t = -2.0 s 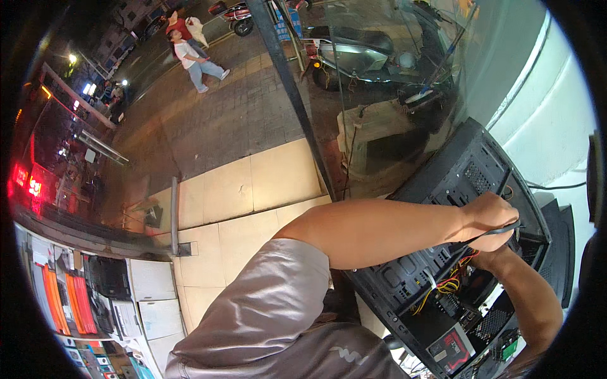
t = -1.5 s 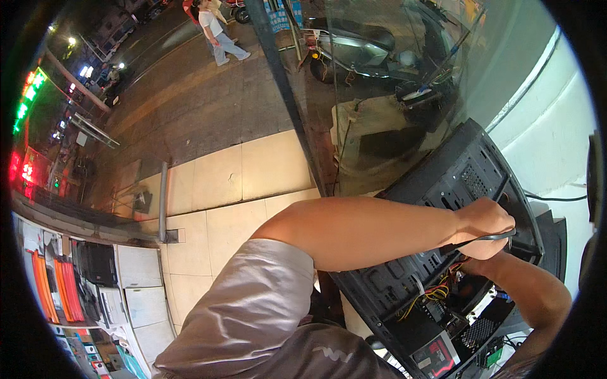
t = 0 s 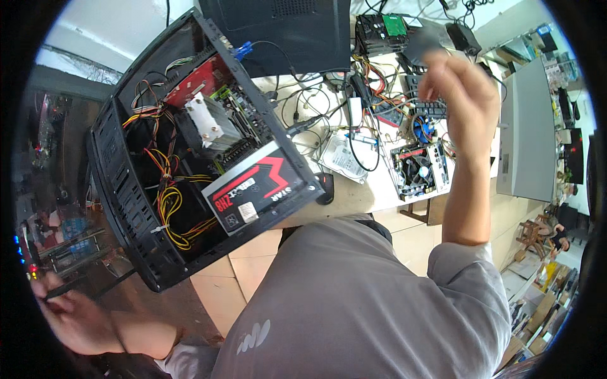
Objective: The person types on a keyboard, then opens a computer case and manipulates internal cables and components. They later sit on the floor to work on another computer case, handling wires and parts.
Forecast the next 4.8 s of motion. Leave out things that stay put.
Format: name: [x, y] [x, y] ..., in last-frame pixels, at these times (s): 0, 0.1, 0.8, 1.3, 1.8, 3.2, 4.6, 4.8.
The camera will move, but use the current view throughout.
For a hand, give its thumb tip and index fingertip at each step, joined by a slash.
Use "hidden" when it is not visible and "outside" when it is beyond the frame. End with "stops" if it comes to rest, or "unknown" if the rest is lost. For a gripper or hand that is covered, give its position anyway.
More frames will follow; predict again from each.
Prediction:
black SATA cable: hidden [99, 271] [307, 275] [324, 300] [367, 295] [382, 268] [424, 319] [425, 299]
right hand: [430, 76]/[421, 67] [403, 154]/[395, 144] [343, 269]/[357, 258] [357, 292]/[354, 302] [372, 296]/[368, 294] [407, 276]/[404, 272] [435, 294]/[429, 288] [431, 301]/[434, 293]

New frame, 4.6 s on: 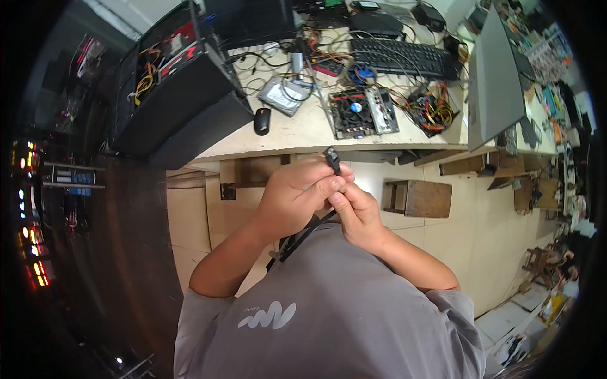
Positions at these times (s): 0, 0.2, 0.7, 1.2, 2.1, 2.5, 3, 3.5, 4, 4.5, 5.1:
black SATA cable: [308, 230] [273, 154] [197, 137] [157, 103] [142, 85] [141, 86] [148, 77] [151, 71] [141, 93] [167, 119] [211, 169]
left hand: [335, 180]/[342, 173] [270, 171]/[273, 158] [197, 155]/[199, 144] [140, 148]/[138, 140] [119, 110]/[116, 96] [126, 106]/[123, 95] [130, 103]/[128, 94] [137, 104]/[133, 92] [123, 119]/[125, 106] [179, 126]/[183, 115] [220, 161]/[245, 154]
right hand: [330, 198]/[320, 187] [292, 171]/[287, 150] [191, 143]/[185, 127] [186, 61]/[179, 52] [189, 40]/[177, 33] [193, 44]/[183, 40] [188, 42]/[180, 39] [163, 54]/[163, 41] [145, 71]/[141, 63] [174, 101]/[168, 86] [225, 170]/[217, 152]

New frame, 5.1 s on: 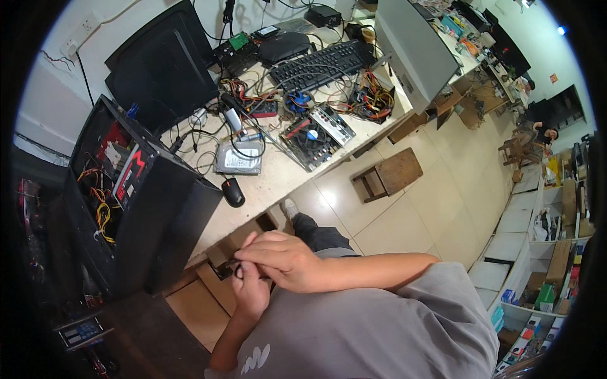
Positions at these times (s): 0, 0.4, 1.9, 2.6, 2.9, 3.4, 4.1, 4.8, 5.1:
black SATA cable: [237, 270] [301, 274] [302, 139] [255, 129] [249, 145] [246, 152] [252, 218] [290, 315] [293, 329]
black keyboard: [321, 65] [321, 65] [321, 65] [322, 80] [319, 63] stops
left hand: [238, 257]/[253, 236] [313, 260]/[317, 242] [298, 123]/[309, 131] [241, 117]/[250, 122] [232, 133]/[242, 137] [229, 138]/[239, 142] [237, 203]/[247, 203] [281, 304]/[287, 301] [289, 320]/[294, 318]
right hand: [255, 264]/[240, 253] [330, 273]/[322, 259] unknown

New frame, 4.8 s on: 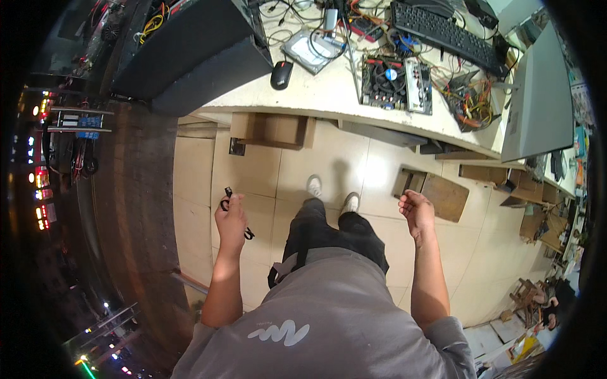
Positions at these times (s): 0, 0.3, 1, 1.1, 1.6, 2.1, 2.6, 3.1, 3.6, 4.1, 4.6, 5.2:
black SATA cable: [233, 210] [230, 228] [200, 233] [205, 229] [236, 197] [315, 147] [321, 129] [316, 163] [314, 191] [313, 195] [309, 190] [331, 162]
empty computer case with bare metal interior: [379, 135] [379, 135] [379, 135] [379, 135] [379, 135] [379, 135] [383, 129] [371, 142] [368, 155] [364, 162] [362, 156] [365, 151]
left hand: [235, 194]/[243, 198] [235, 217]/[241, 220] [207, 226]/[211, 228] [211, 223]/[216, 224] [247, 192]/[251, 193] [323, 144]/[321, 144] [337, 105]/[324, 102] [325, 149]/[322, 149] [316, 181]/[315, 180] [312, 179]/[315, 180] [313, 175]/[316, 177] [332, 162]/[330, 161]
right hand: [413, 190]/[408, 189] [381, 205]/[377, 205] [304, 217]/[302, 221] [309, 219]/[307, 223] [371, 224]/[369, 222] [407, 174]/[409, 174] [413, 134]/[424, 138] [403, 173]/[412, 172] [392, 200]/[400, 199] [391, 201]/[392, 201] [392, 195]/[390, 193] [395, 180]/[401, 177]

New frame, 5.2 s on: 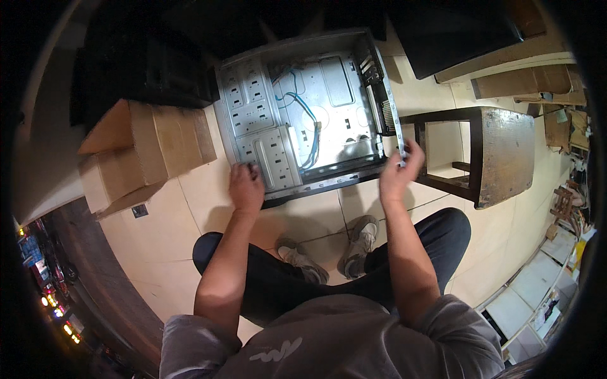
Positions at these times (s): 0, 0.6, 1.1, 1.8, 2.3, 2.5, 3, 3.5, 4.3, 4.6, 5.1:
blue SATA cable: [312, 116] [314, 99] [324, 117] [313, 116] [279, 93] hidden hidden hidden hidden hidden hidden
left hand: [253, 170]/[248, 168] [267, 169]/[261, 163] [264, 170]/[259, 164] [266, 171]/[260, 165] [268, 170]/[263, 163] [264, 167]/[257, 163] unknown
right hand: [394, 152]/[403, 141] [322, 108]/[319, 114] [317, 157]/[312, 154] [312, 174]/[314, 173] [319, 129]/[315, 130] [338, 142]/[313, 133] unknown

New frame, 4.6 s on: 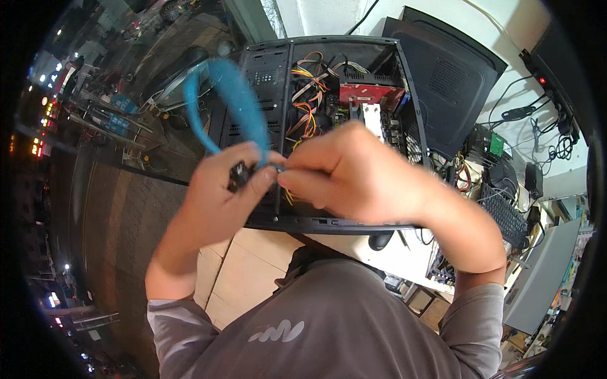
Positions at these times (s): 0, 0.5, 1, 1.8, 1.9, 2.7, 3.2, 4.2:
black SATA cable: [239, 175] [250, 57] [257, 51] [269, 55] [269, 55] [258, 54] [252, 52] [285, 55]
blue SATA cable: [211, 64] [204, 18] [201, 35] [221, 18] [221, 18] [211, 43] [206, 39] [300, 53]
left hand: [265, 163]/[274, 152] [257, 50]/[258, 48] [264, 48]/[264, 46] [274, 54]/[273, 49] [275, 54]/[274, 49] [263, 53]/[260, 50] [258, 52]/[253, 49] [278, 58]/[276, 46]
right hand: [295, 168]/[305, 175] [306, 86]/[304, 79] [299, 81]/[301, 90] [295, 82]/[298, 88] [295, 82]/[297, 89] [273, 79]/[278, 81] [277, 96]/[276, 87] [306, 102]/[302, 98]

